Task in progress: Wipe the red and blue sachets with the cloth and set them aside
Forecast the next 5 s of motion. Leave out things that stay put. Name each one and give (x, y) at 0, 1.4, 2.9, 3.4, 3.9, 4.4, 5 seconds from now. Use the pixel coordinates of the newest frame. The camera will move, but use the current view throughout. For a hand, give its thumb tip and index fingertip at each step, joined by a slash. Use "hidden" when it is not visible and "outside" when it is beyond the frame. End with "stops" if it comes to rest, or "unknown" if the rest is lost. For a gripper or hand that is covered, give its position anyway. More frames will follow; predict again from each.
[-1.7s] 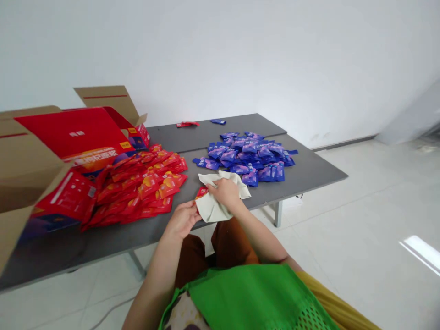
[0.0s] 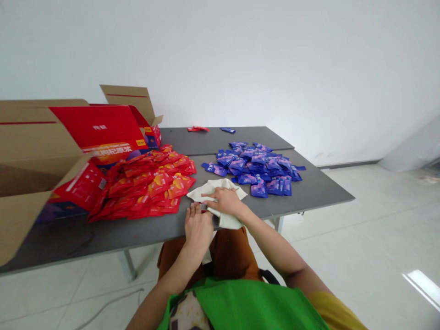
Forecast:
cream cloth: (220, 201) (221, 193) (242, 210) (224, 209) stops
red sachet: (204, 207) (204, 201) (215, 189) (207, 203) (123, 173) (114, 190) hidden
left hand: (207, 213)/(207, 210) (209, 216)/(209, 208) (210, 196)/(207, 193) (204, 200)/(207, 209) (118, 171)/(117, 168) (101, 189)/(105, 186) (122, 184)/(109, 185)
right hand: (204, 202)/(203, 195) (204, 190)/(205, 184) (235, 189)/(233, 194) (218, 187)/(222, 191) (219, 191)/(224, 194) stops

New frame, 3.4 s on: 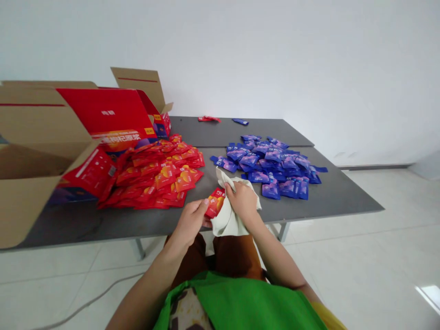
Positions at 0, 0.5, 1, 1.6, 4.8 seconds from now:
red sachet: (215, 203) (130, 163) (122, 179) hidden hidden
red sachet: (205, 119) (205, 119) (205, 119) (205, 119) (215, 118)
left hand: (212, 200)/(214, 208) (125, 162)/(125, 158) (110, 179)/(114, 176) (130, 176)/(117, 175) (213, 121)/(210, 115)

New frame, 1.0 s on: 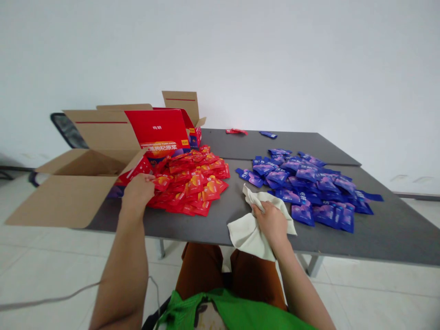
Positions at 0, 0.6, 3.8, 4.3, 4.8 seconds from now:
cream cloth: (259, 228) (259, 227) hidden hidden (257, 202)
red sachet: (232, 131) (232, 131) (243, 131) (247, 131) (247, 139)
left hand: (152, 182)/(154, 179) (167, 181)/(157, 179) (241, 134)/(238, 128) (243, 137)/(242, 134) (245, 144)/(245, 141)

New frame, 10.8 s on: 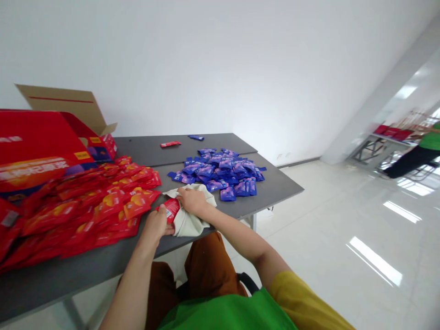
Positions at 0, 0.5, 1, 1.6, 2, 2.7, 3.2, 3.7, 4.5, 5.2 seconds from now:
cream cloth: (192, 212) (184, 217) (183, 225) (184, 221) (183, 228) (188, 219) (199, 219) (199, 221) (198, 221) (201, 198)
red sachet: (171, 209) (163, 212) (160, 217) (162, 215) (159, 219) (166, 213) (171, 214) hidden hidden hidden
left hand: (165, 206)/(169, 211) (158, 210)/(160, 204) (156, 208)/(161, 204) (156, 210)/(161, 205) (159, 210)/(162, 203) (162, 210)/(164, 206) (160, 208)/(164, 207) unknown
right hand: (176, 198)/(178, 194) (169, 201)/(167, 196) (166, 205)/(168, 204) (169, 204)/(173, 204) (163, 214)/(164, 210) (175, 205)/(177, 204) (187, 202)/(189, 201) (190, 203)/(190, 202) (190, 204)/(188, 201) (193, 208)/(188, 202)

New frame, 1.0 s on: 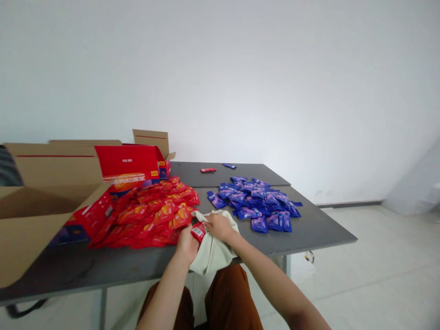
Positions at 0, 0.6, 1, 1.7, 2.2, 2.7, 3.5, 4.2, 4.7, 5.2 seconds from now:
cream cloth: (214, 246) (215, 242) (215, 249) (220, 241) (229, 244) (229, 245) (228, 245) (231, 223) (231, 226) (229, 242)
red sachet: (198, 232) (199, 230) (197, 234) (203, 229) (207, 231) hidden hidden hidden hidden hidden
right hand: (203, 223)/(204, 222) (205, 222)/(208, 223) (200, 229)/(201, 226) (210, 224)/(211, 223) (220, 223)/(221, 224) (222, 225)/(222, 224) (223, 226)/(220, 223) (223, 231)/(220, 225) (223, 234)/(219, 227) (225, 221)/(222, 220)

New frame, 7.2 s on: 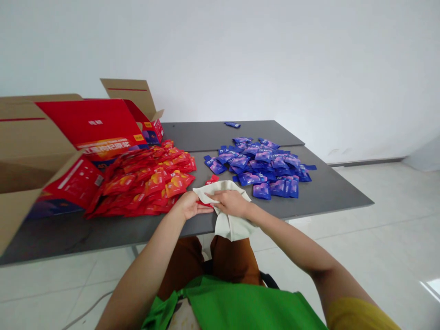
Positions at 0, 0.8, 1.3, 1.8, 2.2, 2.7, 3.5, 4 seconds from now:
cream cloth: (228, 210) (223, 200) (223, 201) (224, 204) (227, 200) (220, 203) (231, 214) (231, 214)
left hand: (208, 197)/(212, 192) (204, 200)/(209, 191) (206, 198)/(209, 191) (208, 199)/(211, 193) (213, 205)/(214, 198) (200, 204)/(199, 199) (207, 211)/(204, 210) (205, 211)/(199, 209)
right hand: (212, 204)/(205, 196) (206, 184)/(206, 178) (208, 186)/(209, 179) (212, 189)/(213, 183) (216, 182)/(215, 177) (219, 187)/(214, 182) (216, 200)/(217, 191) (216, 198)/(221, 197)

